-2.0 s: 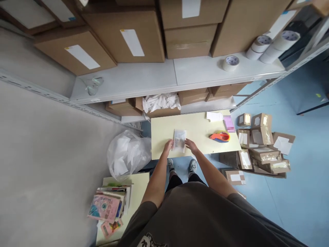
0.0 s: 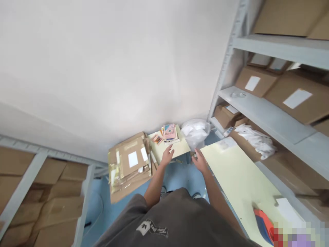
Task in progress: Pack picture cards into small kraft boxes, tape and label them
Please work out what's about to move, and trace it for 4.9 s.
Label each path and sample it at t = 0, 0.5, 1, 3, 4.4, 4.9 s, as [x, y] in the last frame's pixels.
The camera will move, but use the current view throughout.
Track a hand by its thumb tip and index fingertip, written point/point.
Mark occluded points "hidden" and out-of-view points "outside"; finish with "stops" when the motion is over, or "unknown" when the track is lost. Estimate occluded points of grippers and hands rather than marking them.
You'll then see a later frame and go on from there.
small kraft box: [132, 158] [132, 158] [126, 161] hidden [242, 166] [243, 162]
left hand: [175, 149]/[173, 144] [131, 168]/[130, 164] [118, 176]/[118, 175] unknown
right hand: [193, 156]/[193, 147] [150, 161]/[150, 153] [141, 170]/[141, 162] [228, 179]/[234, 176] [251, 184]/[256, 183] [252, 177]/[254, 178]

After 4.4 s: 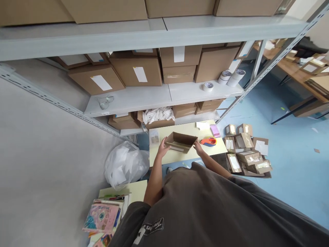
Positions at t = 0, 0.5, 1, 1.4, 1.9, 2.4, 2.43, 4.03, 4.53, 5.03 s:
orange and blue tape dispenser: [208, 142] [208, 142] [208, 142] [208, 142] [208, 142] [208, 142] [208, 142] [191, 139] hidden hidden
left hand: [172, 146]/[167, 137] [170, 146]/[170, 141] [171, 141]/[167, 134] [172, 139]/[172, 133] [174, 141]/[173, 138] [172, 138]/[171, 138] [172, 138]/[171, 138] unknown

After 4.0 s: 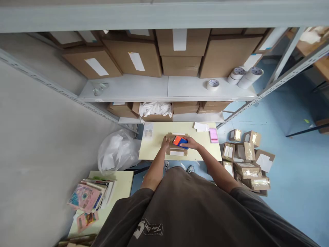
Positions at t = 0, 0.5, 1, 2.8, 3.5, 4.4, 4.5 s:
small kraft box: hidden [175, 146] [174, 147] [177, 146] [180, 144] stops
orange and blue tape dispenser: [180, 141] hidden hidden [184, 142] [198, 143] [199, 141] [202, 144]

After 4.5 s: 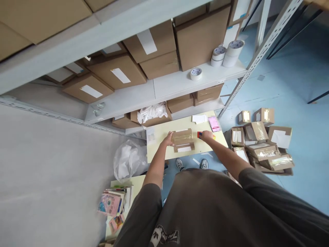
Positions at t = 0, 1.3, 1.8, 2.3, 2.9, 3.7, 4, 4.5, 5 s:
small kraft box: [183, 140] [172, 129] [174, 136] [176, 136] [174, 136] [174, 137] [176, 136] [179, 137] [178, 138]
orange and blue tape dispenser: [203, 135] [209, 140] stops
left hand: [175, 146]/[173, 133] [160, 131]/[161, 130] [167, 143]/[166, 136] unknown
right hand: [200, 135]/[204, 134] [182, 129]/[185, 129] [180, 138]/[181, 136] [187, 144]/[186, 135] [179, 138]/[178, 137] [184, 142]/[179, 129] [183, 141]/[180, 128] [160, 136]/[160, 129] [156, 143]/[155, 137]

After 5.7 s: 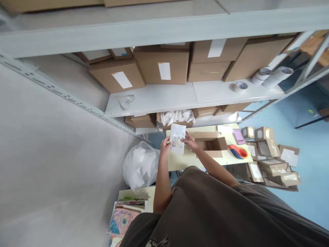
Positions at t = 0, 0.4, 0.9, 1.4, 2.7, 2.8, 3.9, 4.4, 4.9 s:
clear bag of picture cards: [177, 139] [206, 137] [209, 141] [207, 145] hidden hidden hidden hidden hidden
small kraft box: [207, 145] [207, 145] [207, 145] [207, 144] [205, 145] [204, 145] hidden hidden [200, 144]
orange and blue tape dispenser: [238, 152] [238, 152] [238, 152] [238, 152] [238, 152] [238, 152] [238, 148] [235, 149] [226, 148]
left hand: [171, 142]/[171, 137] [201, 140]/[199, 136] [211, 146]/[211, 149] [196, 148]/[193, 143] [198, 146]/[200, 136] [198, 148]/[200, 142] unknown
right hand: [182, 140]/[182, 132] [212, 139]/[212, 134] [214, 136]/[209, 132] [224, 143]/[226, 135] [215, 148]/[216, 136] [216, 148]/[214, 140] [240, 154]/[239, 148] [235, 153]/[234, 151] [226, 150]/[227, 152]

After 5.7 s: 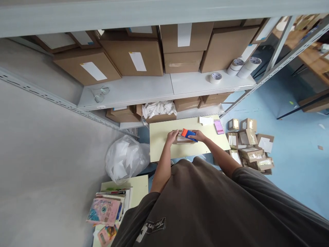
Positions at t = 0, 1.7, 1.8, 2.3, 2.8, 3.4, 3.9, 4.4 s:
small kraft box: [184, 138] [184, 137] [183, 136] [189, 136] [177, 135] [180, 136] [190, 136] [177, 137]
orange and blue tape dispenser: [189, 134] [192, 134] [192, 133] [219, 138] [190, 135] [187, 134] [215, 138] [180, 136]
left hand: [177, 130]/[179, 132] [172, 133]/[171, 133] [175, 133]/[171, 131] [181, 132]/[176, 130] [167, 131]/[166, 132] [176, 130]/[176, 131] [185, 131]/[184, 133] [167, 132]/[168, 134]
right hand: [188, 137]/[190, 136] [190, 137]/[195, 136] [189, 137]/[195, 136] [213, 139]/[220, 139] [188, 136]/[195, 137] [182, 135]/[190, 133] [210, 139]/[217, 140] [177, 137]/[184, 135]

